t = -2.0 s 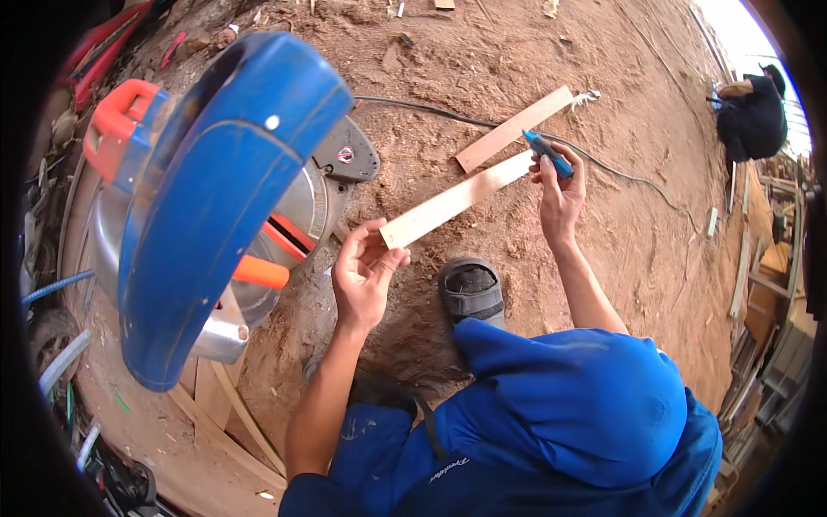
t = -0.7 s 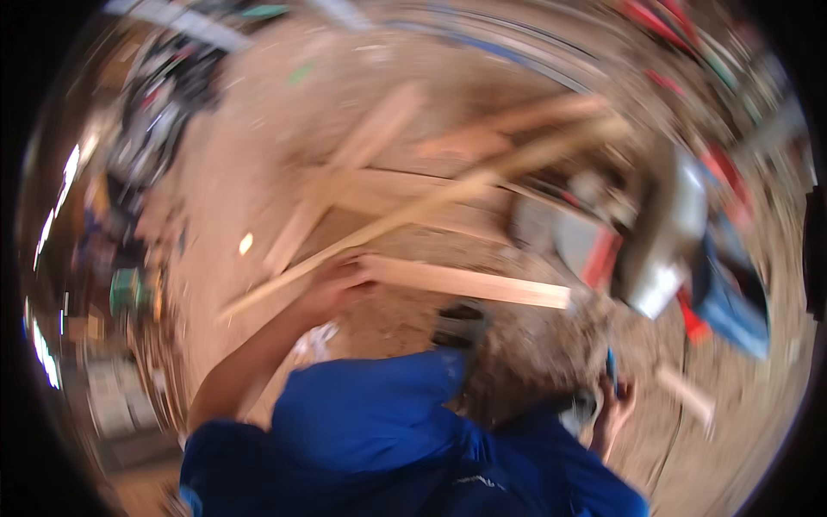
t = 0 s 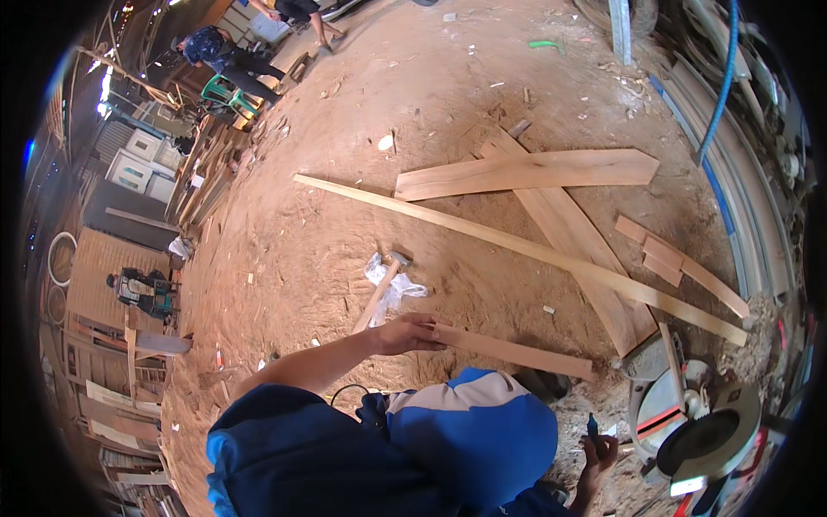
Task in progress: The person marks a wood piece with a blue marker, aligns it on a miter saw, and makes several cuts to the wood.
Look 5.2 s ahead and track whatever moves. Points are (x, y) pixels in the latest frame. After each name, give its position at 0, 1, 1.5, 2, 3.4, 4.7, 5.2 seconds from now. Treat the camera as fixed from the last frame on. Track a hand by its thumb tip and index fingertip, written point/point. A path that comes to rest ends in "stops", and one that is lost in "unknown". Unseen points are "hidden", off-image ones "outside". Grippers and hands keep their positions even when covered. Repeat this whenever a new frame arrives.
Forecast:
blue marker: (594, 432) (637, 422) (642, 418) (647, 419) (611, 442) outside outside
flat pale wood slat: (510, 352) (527, 373) (550, 373) (535, 363) hidden hidden hidden
left hand: (435, 336)/(449, 326) (489, 342)/(505, 336) (491, 330)/(506, 325) (483, 312)/(497, 308) (503, 365)/(514, 351) (589, 393)/(591, 393) (565, 377)/(569, 379)
right hand: (590, 441)/(599, 439) (621, 419)/(629, 417) (620, 409)/(629, 406) (622, 412)/(632, 408) (609, 455)/(612, 449) outside outside

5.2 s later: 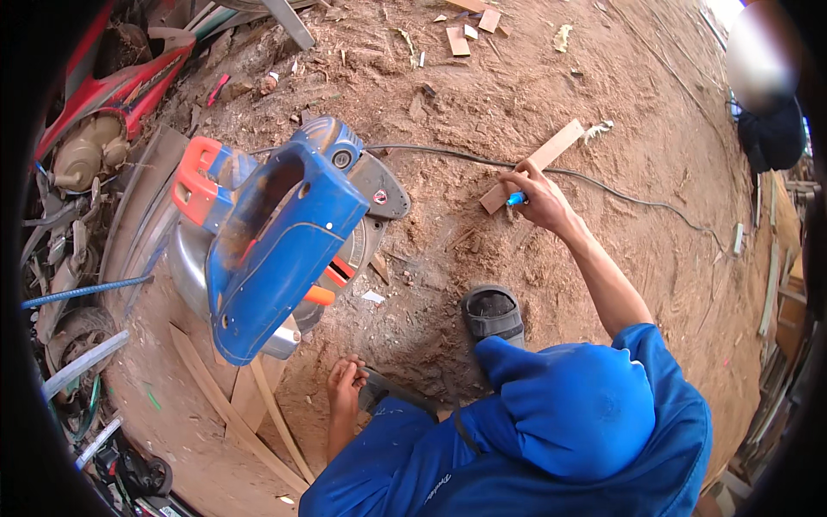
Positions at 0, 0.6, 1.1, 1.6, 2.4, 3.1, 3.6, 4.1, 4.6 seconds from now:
blue marker: (516, 199) (490, 242) (473, 322) (472, 314) (471, 311) (475, 307) (473, 306) (473, 307) (465, 294)
long thin wood stick: (269, 401) (269, 401) (269, 401) (265, 355) (254, 357) (252, 370) stops
small rectangular wood block: (214, 320) (214, 320) (214, 320) (214, 320) (214, 320) (214, 320) (222, 308) (207, 297) (241, 348)
small rectangular wood block: (225, 315) (225, 315) (225, 315) (225, 315) (225, 315) (225, 315) (226, 304) (211, 313) (236, 357)
left hand: (350, 365)/(352, 357) (359, 350)/(361, 343) (295, 367)/(291, 362) (263, 361)/(249, 356) (257, 352)/(241, 345) (233, 342)/(220, 338) (238, 314)/(220, 308) (228, 315)/(219, 310) (252, 353)/(247, 328)
right hand: (516, 203)/(502, 177) (471, 246)/(472, 243) (456, 321)/(460, 311) (458, 309)/(456, 304) (453, 309)/(453, 304) (460, 307)/(456, 302) (456, 308)/(457, 301) (456, 310)/(458, 301) (450, 302)/(449, 298)

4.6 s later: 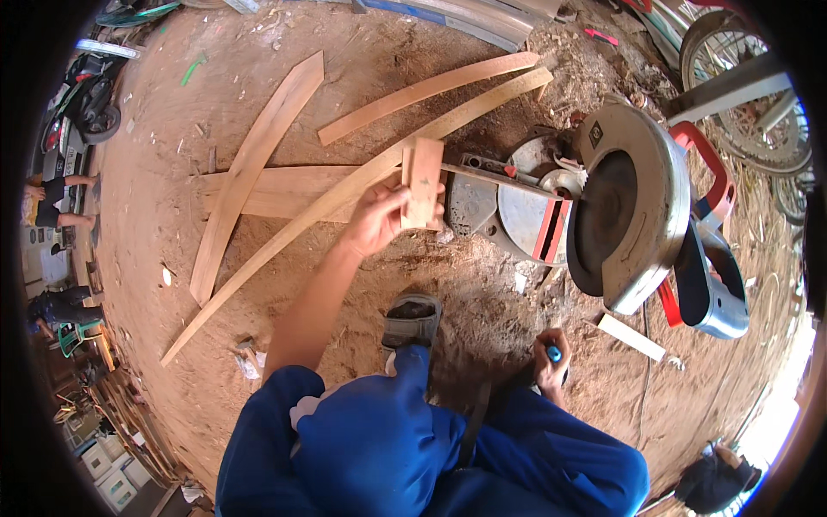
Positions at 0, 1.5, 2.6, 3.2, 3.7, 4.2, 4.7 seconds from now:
blue marker: (553, 353) (506, 295) (501, 300) (504, 302) (499, 305) (495, 305) (489, 306)
small rectangular wood block: (408, 174) (459, 258) (473, 273) (474, 277) stops
small rectangular wood block: (424, 184) (514, 302) stops
left hand: (407, 190)/(428, 169) (448, 267)/(453, 262) (457, 286)/(454, 271) (456, 288)/(455, 276) stops
right hand: (538, 345)/(540, 342) (490, 296)/(495, 291) (496, 308)/(504, 293) (499, 307)/(508, 293) (493, 309)/(506, 297) (490, 310)/(503, 299) (484, 313)/(497, 301)

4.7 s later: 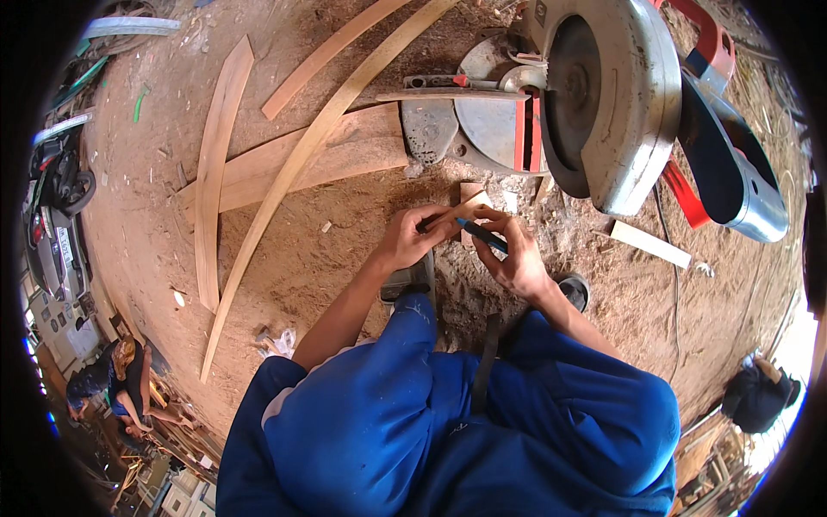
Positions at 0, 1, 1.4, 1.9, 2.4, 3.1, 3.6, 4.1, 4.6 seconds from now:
blue marker: (482, 234) (478, 235) (478, 236) (479, 235) (479, 235) (518, 213) (533, 194) (543, 183) (503, 180)
small rectangular wood block: (463, 211) (462, 210) (461, 211) (462, 210) (461, 210) (428, 182) stops
small rectangular wood block: (470, 222) (470, 222) (470, 222) (470, 222) (470, 222) (470, 222) (443, 246) (319, 337) (281, 355)
left hand: (448, 228)/(449, 211) (447, 227)/(451, 211) (447, 227)/(449, 211) (446, 226)/(449, 211) (446, 227)/(448, 210) (458, 229)/(443, 203) (474, 241)/(470, 216) (398, 281)/(392, 265) (354, 333)/(348, 328)

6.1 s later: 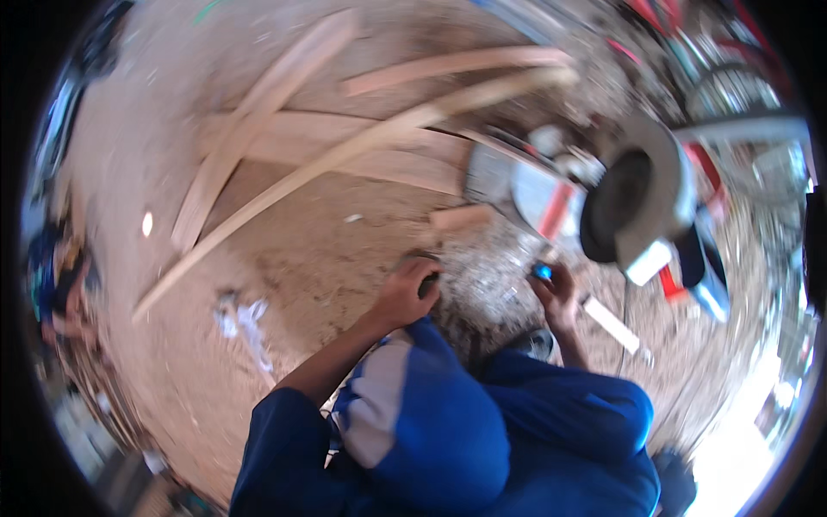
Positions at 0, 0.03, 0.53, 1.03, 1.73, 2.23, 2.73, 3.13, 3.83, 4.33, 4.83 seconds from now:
blue marker: (543, 271) (543, 276) (574, 342) (587, 321) (659, 292) (568, 331) (594, 347) (588, 348) (580, 344) (575, 348) (587, 352)
flat pale wood slat: (611, 324) (611, 324) (611, 324) (610, 328) (679, 289) (671, 300) stops
small rectangular wood block: (461, 217) (461, 217) (455, 217) (468, 238) (478, 261) (544, 324) (564, 327) (559, 329) (554, 330) (547, 331) (567, 320)
left hand: (438, 282)/(437, 270) (447, 283)/(447, 271) (447, 233)/(446, 212) (457, 250)/(462, 229) (467, 274)/(471, 253) (527, 326)/(540, 309) (543, 305)/(556, 295) (544, 311)/(550, 308) (551, 315)/(547, 315) (543, 308)/(538, 310) (536, 275)/(530, 264)
right hand: (535, 283)/(543, 270) (535, 285)/(543, 273) (565, 337)/(575, 332) (587, 326)/(597, 310) (663, 293)/(677, 282) (565, 326)/(557, 315) (584, 337)/(583, 321) (578, 334)/(574, 320) (569, 332)/(560, 319) (564, 335)/(556, 325) (586, 336)/(580, 328)

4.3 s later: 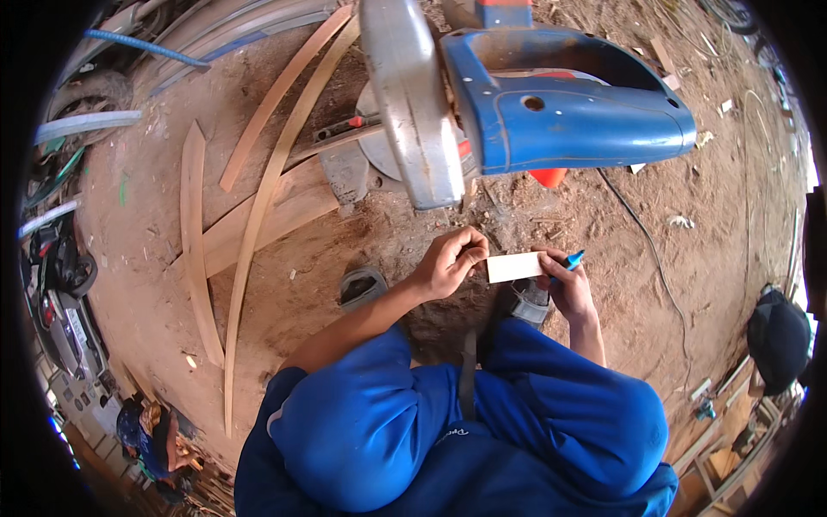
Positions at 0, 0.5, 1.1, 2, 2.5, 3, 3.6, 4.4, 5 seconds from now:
blue marker: (570, 262) (592, 256) (586, 260) (639, 262) (633, 202) (650, 169) (640, 170) (654, 136) (557, 192)
small rectangular wood block: (516, 266) (544, 237) (536, 243) (620, 216) (652, 141) (652, 141) (628, 137) (629, 84) hidden
small wedge-shaped wood scrap: (468, 194) (468, 194) (464, 193) (626, 89) (626, 89) (626, 89) (626, 89) hidden hidden
left hand: (484, 249)/(482, 254) (473, 215)/(458, 208) (457, 209)/(453, 204) (516, 273)/(523, 261) (412, 279)/(418, 266) (367, 291)/(371, 281) (372, 287)/(374, 278) (378, 289)/(380, 279) (391, 289)/(393, 278)
right hand: (544, 257)/(534, 249) (576, 241)/(569, 234) (569, 247)/(562, 239) (635, 244)/(632, 233) (623, 183)/(620, 177) (638, 159)/(649, 163) (621, 159)/(621, 157) (648, 122)/(643, 121) (552, 194)/(553, 184)

